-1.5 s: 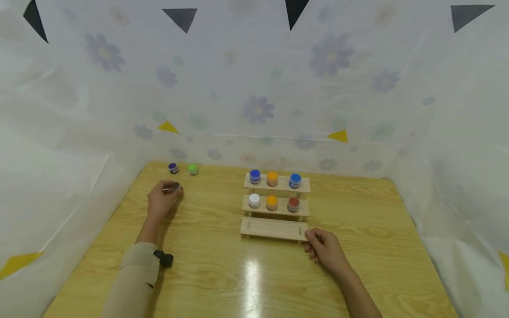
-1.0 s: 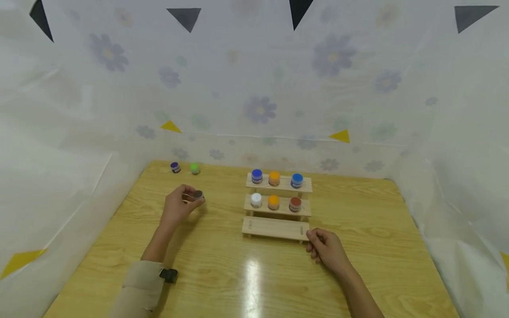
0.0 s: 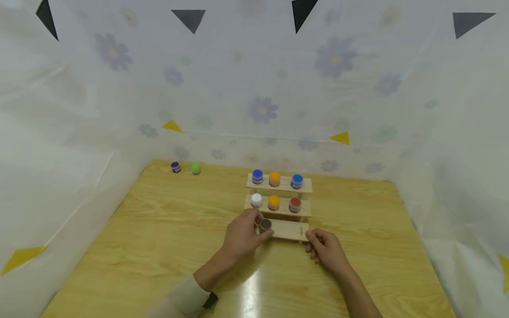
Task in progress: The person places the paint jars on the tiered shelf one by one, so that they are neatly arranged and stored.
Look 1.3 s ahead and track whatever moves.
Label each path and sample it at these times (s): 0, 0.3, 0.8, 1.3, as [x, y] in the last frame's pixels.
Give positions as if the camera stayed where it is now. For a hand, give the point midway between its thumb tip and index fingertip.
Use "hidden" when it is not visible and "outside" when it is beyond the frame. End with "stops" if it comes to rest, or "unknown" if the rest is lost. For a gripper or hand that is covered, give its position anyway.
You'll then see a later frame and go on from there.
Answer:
black-lidded paint jar: [266, 226] [284, 228] [295, 228] [294, 227]
left hand: [271, 228] [288, 230] [298, 228] [298, 229]

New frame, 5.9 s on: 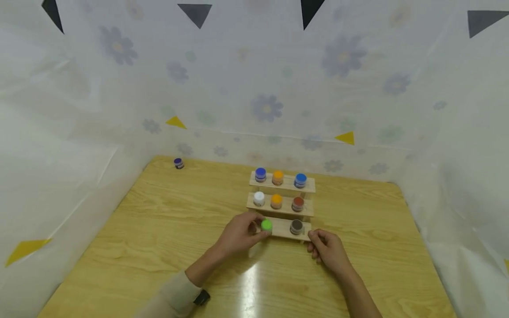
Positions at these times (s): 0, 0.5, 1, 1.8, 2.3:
green-lidded paint jar: [266, 227] [277, 224] stops
left hand: [270, 228] [281, 226] [276, 225] [197, 180] [181, 166]

